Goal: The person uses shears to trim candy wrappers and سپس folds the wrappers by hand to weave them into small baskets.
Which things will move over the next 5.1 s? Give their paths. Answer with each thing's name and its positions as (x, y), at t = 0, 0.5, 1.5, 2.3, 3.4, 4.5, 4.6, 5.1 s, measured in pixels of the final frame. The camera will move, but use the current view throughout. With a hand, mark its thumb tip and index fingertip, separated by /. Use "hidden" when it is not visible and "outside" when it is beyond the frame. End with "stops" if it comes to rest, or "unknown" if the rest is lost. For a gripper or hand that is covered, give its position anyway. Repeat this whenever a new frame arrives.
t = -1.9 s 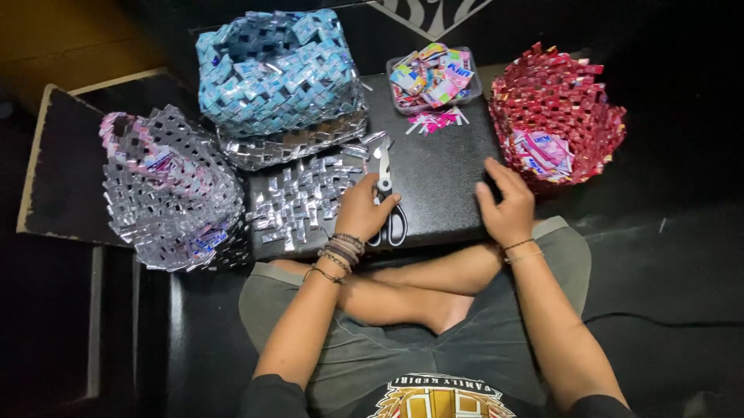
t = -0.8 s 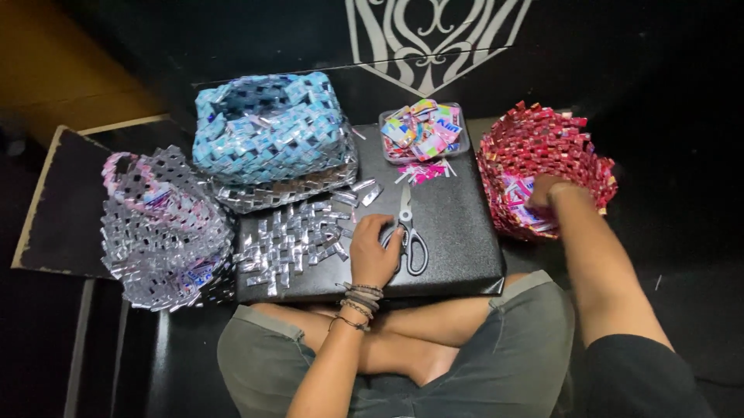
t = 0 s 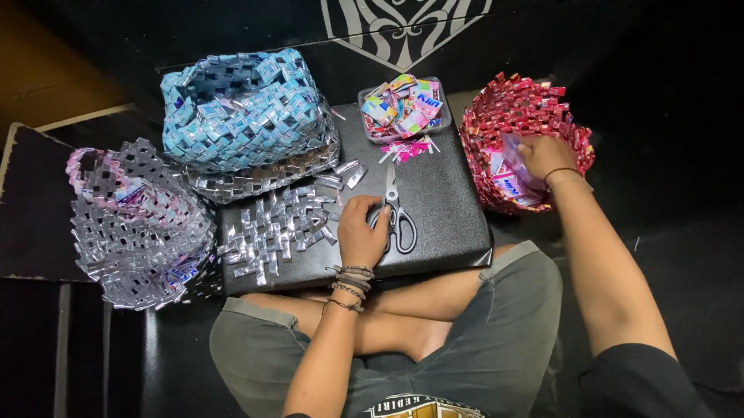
black-and-white handled shears: (394, 207) (394, 207) (394, 207) (394, 207) (406, 212) (403, 239) stops
pink Klin wrapper: (520, 160) (449, 159) (366, 204) (357, 210) (343, 220) (339, 227) stops
left hand: (388, 208)/(381, 202) (379, 205)/(375, 199) (351, 204)/(350, 206) (380, 230)/(326, 170) (341, 216)/(337, 215) (340, 219)/(337, 223) stops
right hand: (522, 148)/(521, 150) (461, 159)/(464, 158) (393, 213)/(391, 207) (392, 210)/(389, 200) (420, 239)/(417, 209) (406, 267)/(402, 235) stops

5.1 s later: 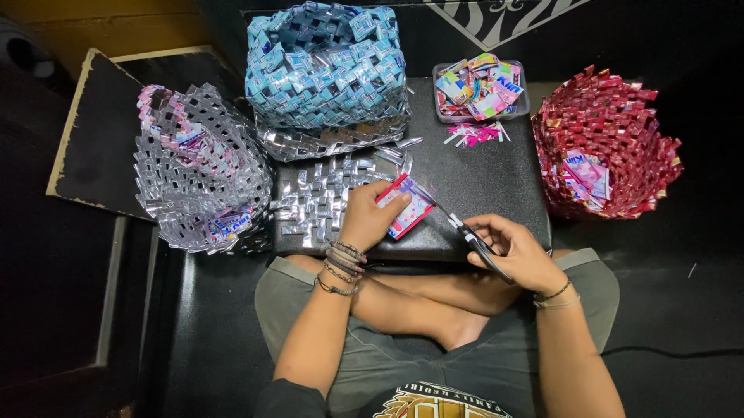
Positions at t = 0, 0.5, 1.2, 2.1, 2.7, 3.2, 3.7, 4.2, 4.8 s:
black-and-white handled shears: (465, 231) (467, 230) (466, 231) (467, 235) (469, 233) (470, 234) (486, 215) stops
pink Klin wrapper: (406, 207) (406, 206) (411, 210) (417, 215) (422, 220) (421, 221) (413, 199) (412, 202) (424, 201)
left hand: (409, 197)/(403, 202) (408, 197)/(405, 202) (411, 199)/(408, 204) (417, 205)/(414, 213) (424, 210)/(421, 215) (423, 210)/(420, 214) (408, 196)/(409, 192) (428, 204)/(425, 206) (403, 196)/(411, 183)
right hand: (467, 260)/(465, 226) (468, 258)/(465, 226) (468, 257)/(466, 226) (467, 257)/(465, 225) (466, 256)/(465, 224) (466, 256)/(466, 224) (495, 243)/(502, 215) (467, 220)/(461, 199) (441, 202)/(448, 205)

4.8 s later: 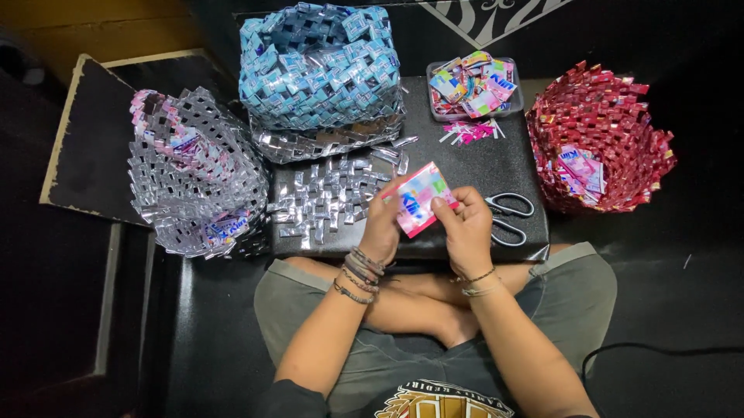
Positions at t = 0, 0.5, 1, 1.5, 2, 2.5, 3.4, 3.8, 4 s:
black-and-white handled shears: (488, 212) (480, 208) (486, 205) (467, 225) (460, 228) (460, 228) (461, 230) (470, 217) (482, 210)
left hand: (399, 195)/(407, 181) (408, 188)/(405, 186) (404, 188)/(401, 189) (405, 188)/(401, 191) (406, 187)/(401, 193) (412, 193)/(407, 198) (413, 194)/(408, 199) (409, 191)/(406, 195) (403, 188)/(401, 190)
right hand: (436, 199)/(444, 202) (494, 219)/(495, 205) (499, 236)/(507, 197) (461, 250)/(467, 214) (457, 253)/(457, 219) (456, 250)/(455, 220) (455, 248)/(455, 220) (464, 240)/(471, 213) (483, 243)/(498, 203)

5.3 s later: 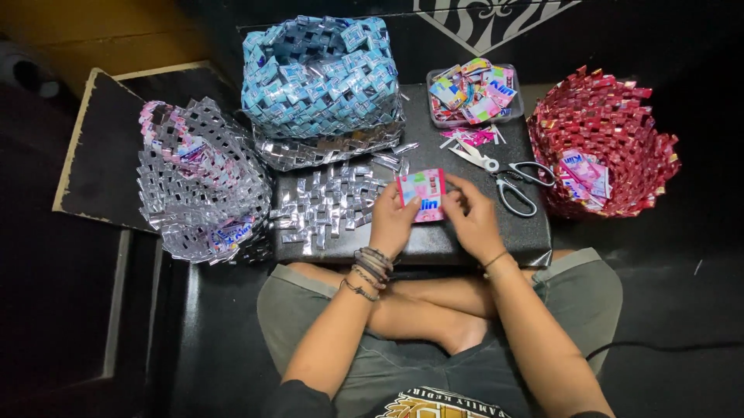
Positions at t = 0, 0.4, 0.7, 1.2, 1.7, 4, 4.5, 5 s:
pink Klin wrapper: (422, 195) (431, 210) stops
left hand: (419, 199)/(414, 184) (415, 203)/(419, 198) (403, 187)/(414, 183) (426, 203)/(426, 196) stops
right hand: (442, 198)/(445, 178) (448, 203)/(440, 193) (447, 202)/(437, 201) (454, 189)/(439, 189) (438, 204)/(438, 197) unknown

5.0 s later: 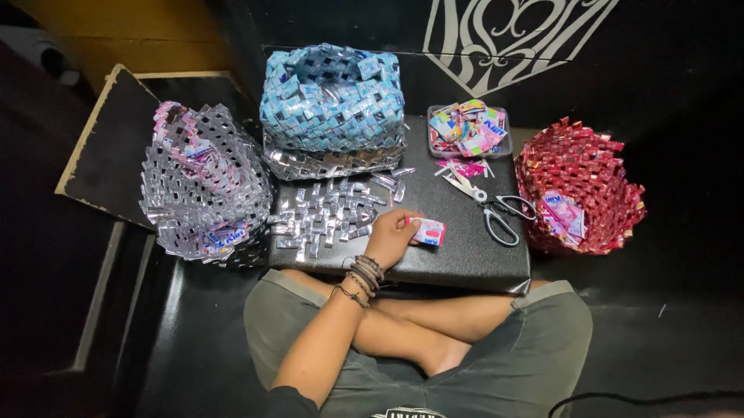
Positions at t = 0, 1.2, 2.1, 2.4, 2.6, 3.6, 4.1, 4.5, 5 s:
pink Klin wrapper: (425, 231) (421, 219) (429, 209) stops
left hand: (417, 222)/(421, 217) (409, 211)/(413, 204) (420, 203)/(422, 202) stops
right hand: outside (442, 204)/(436, 203) (436, 201)/(437, 203) (439, 198)/(437, 203) (434, 201)/(436, 204) (443, 199)/(439, 205) (430, 203)/(434, 203) (442, 197)/(435, 206) (447, 196)/(432, 203)

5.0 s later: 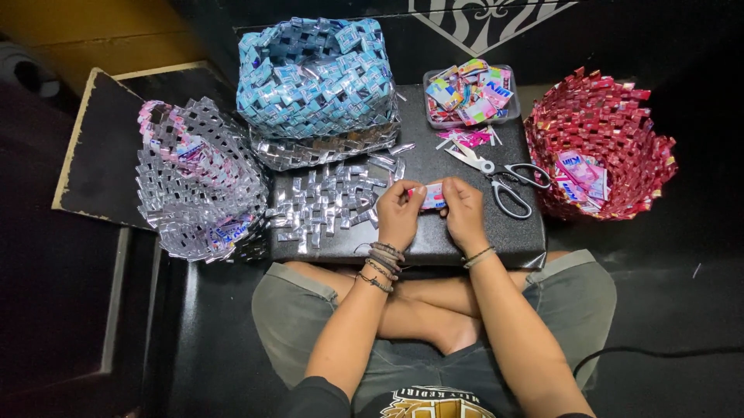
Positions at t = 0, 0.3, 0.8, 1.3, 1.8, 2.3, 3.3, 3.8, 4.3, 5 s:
black-and-white handled shears: (493, 173) (493, 173) (493, 173) (493, 173) (493, 173) (493, 173) (486, 191) (481, 222) (445, 239) (447, 237)
pink Klin wrapper: (429, 196) (429, 196) (433, 193) (437, 191) (427, 190) (436, 187) (424, 176) (407, 150) (407, 173) (416, 181)
left hand: (421, 190)/(422, 190) (419, 190)/(421, 187) (408, 185)/(416, 177) (418, 190)/(424, 182) (418, 194)/(415, 203) (417, 188)/(416, 198) (411, 187)/(406, 188) (397, 162)/(397, 190) (393, 182)/(394, 211) (401, 190)/(403, 217)
right hand: (447, 178)/(431, 187) (436, 184)/(434, 193) (455, 175)/(436, 185) (466, 172)/(447, 165) (417, 203)/(438, 160) (468, 175)/(446, 200) (499, 220)/(504, 189) (480, 243)/(484, 212) (443, 271)/(445, 232) (446, 265)/(447, 232)

